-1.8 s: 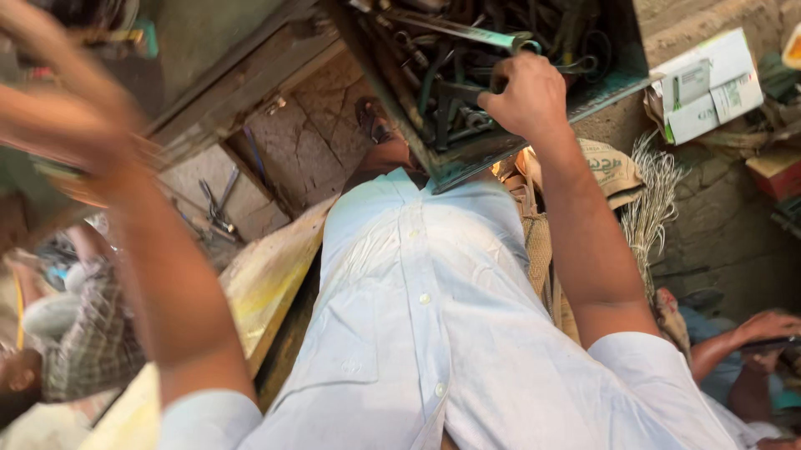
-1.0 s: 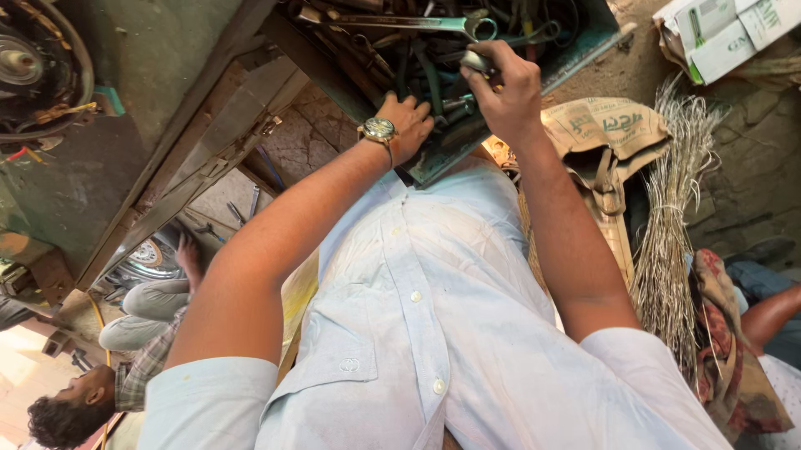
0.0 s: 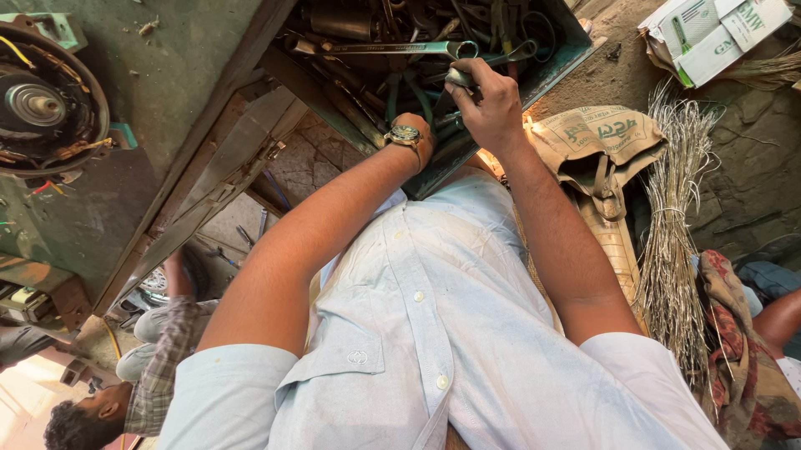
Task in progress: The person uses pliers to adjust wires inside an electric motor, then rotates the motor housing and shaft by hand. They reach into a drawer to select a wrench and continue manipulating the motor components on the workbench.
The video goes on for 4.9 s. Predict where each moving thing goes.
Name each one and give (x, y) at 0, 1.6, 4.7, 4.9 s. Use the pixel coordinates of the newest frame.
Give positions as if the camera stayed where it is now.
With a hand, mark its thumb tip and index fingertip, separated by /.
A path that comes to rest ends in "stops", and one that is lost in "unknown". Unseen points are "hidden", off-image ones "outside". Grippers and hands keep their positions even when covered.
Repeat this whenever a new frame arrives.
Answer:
dark metal hand tool: (457, 80) (393, 100) hidden hidden
worn pliers with red and yellow handles: hidden (465, 98) (465, 98) (449, 101)
right hand: (437, 71)/(443, 56) (389, 118)/(387, 105) (463, 49)/(505, 3) (446, 83)/(500, 15)

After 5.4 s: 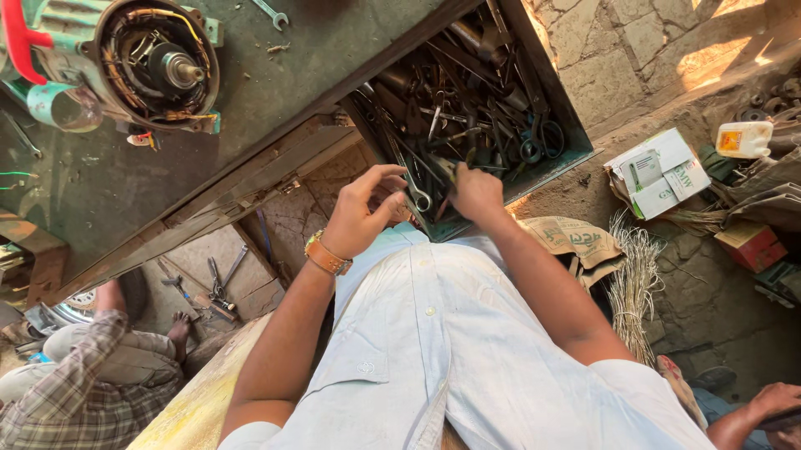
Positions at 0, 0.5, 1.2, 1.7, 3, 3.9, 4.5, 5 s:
metal tool drawer: (461, 122) (461, 122) (461, 122) (451, 128) (400, 86) (375, 48) stops
worn pliers with red and yellow handles: (442, 170) (461, 146) (446, 171) (446, 171) (446, 171) hidden hidden hidden
left hand: (399, 197)/(401, 173) (305, 149)/(298, 130) (310, 64)/(300, 56) (309, 62)/(300, 57) (305, 67)/(298, 62) (301, 60)/(297, 56) (296, 71)/(296, 52) (212, 101)/(193, 99)
right hand: (451, 190)/(460, 175) (470, 179)/(482, 160) (571, 185)/(562, 184) (502, 148)/(475, 146) (454, 69)/(430, 62) (456, 128)/(443, 140) (412, 101)/(403, 107) (248, 102)/(235, 67)

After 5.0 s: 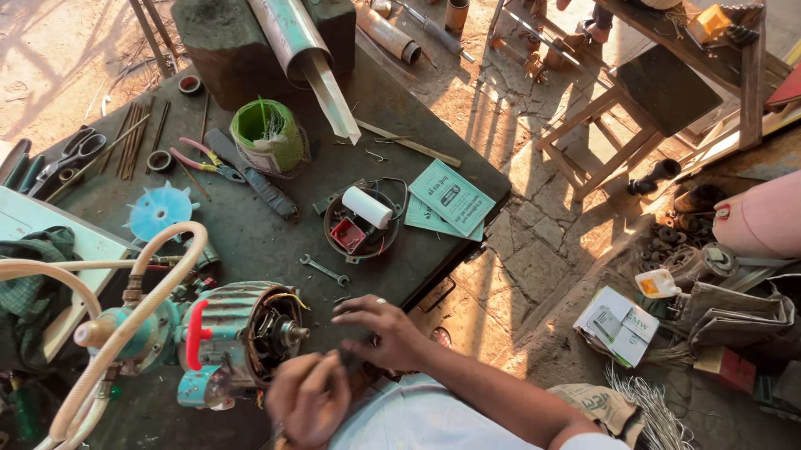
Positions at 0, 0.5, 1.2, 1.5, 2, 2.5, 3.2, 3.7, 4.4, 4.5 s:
left hand: (335, 351)/(330, 353) (270, 339)/(254, 323) (247, 335)/(237, 319) stops
right hand: (347, 345)/(339, 321) (305, 356)/(291, 327) (294, 352)/(283, 335) (295, 346)/(293, 320) (298, 344)/(293, 317) (294, 357)/(283, 334) (298, 363)/(282, 336) (297, 341)/(300, 309) (299, 352)/(293, 354) (302, 363)/(280, 346)

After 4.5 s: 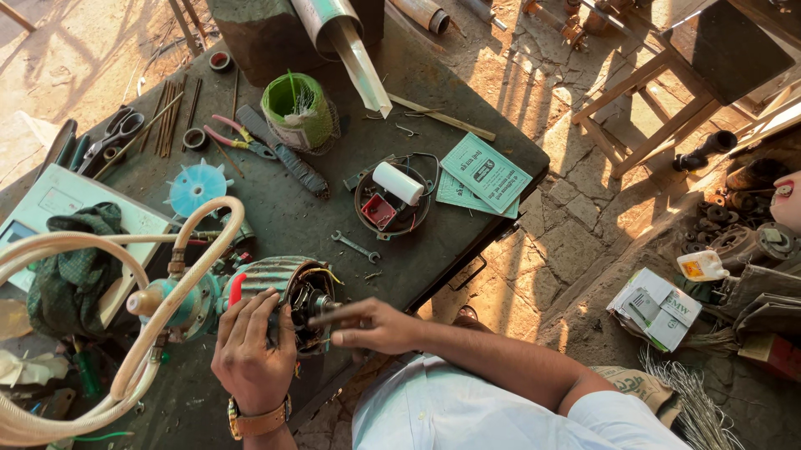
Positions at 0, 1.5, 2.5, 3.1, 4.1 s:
right hand: (336, 337)/(314, 319) (357, 324)/(358, 298) (344, 341)/(335, 328) (371, 310)/(359, 300) (367, 313)/(342, 286)

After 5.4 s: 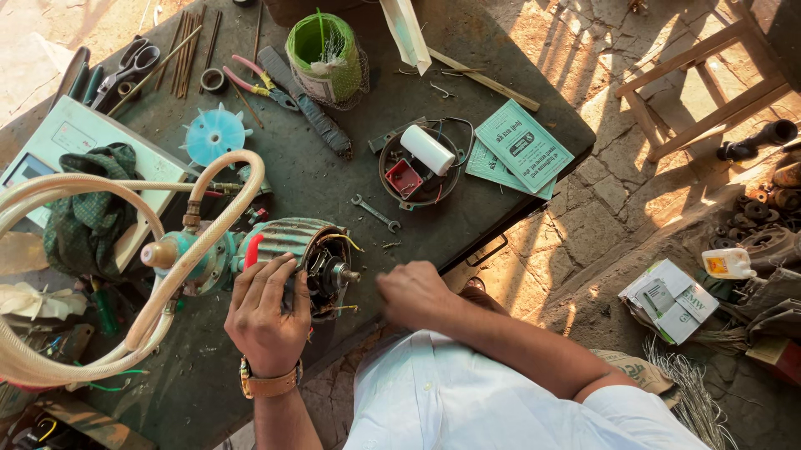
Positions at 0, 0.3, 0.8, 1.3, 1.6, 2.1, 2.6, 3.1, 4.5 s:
right hand: (387, 297)/(363, 285) (380, 303)/(358, 287) (392, 298)/(383, 282) (367, 302)/(337, 263) (387, 300)/(374, 281) (366, 307)/(334, 254) (381, 314)/(357, 291) (381, 318)/(365, 303) (363, 307)/(330, 261)

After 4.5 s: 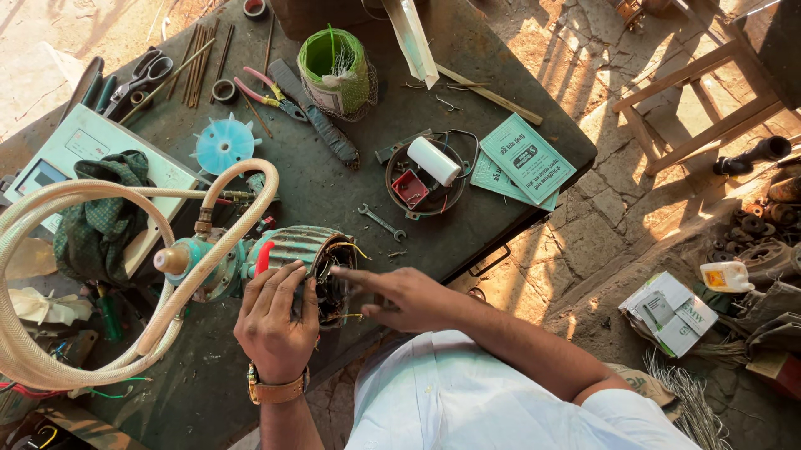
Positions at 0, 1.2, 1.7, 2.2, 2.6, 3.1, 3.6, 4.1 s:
left hand: (307, 277)/(301, 267) (308, 278)/(300, 268) (309, 280)/(302, 270) (308, 280)/(301, 270) (307, 282)/(298, 271) (306, 287)/(290, 271) (313, 271)/(262, 251) (316, 271)/(265, 251)
right hand: (370, 314)/(339, 268) (376, 308)/(351, 265) (372, 307)/(351, 256) (371, 315)/(345, 265) (377, 322)/(357, 301) (384, 326)/(372, 304) (388, 325)/(361, 297) (390, 316)/(363, 288)

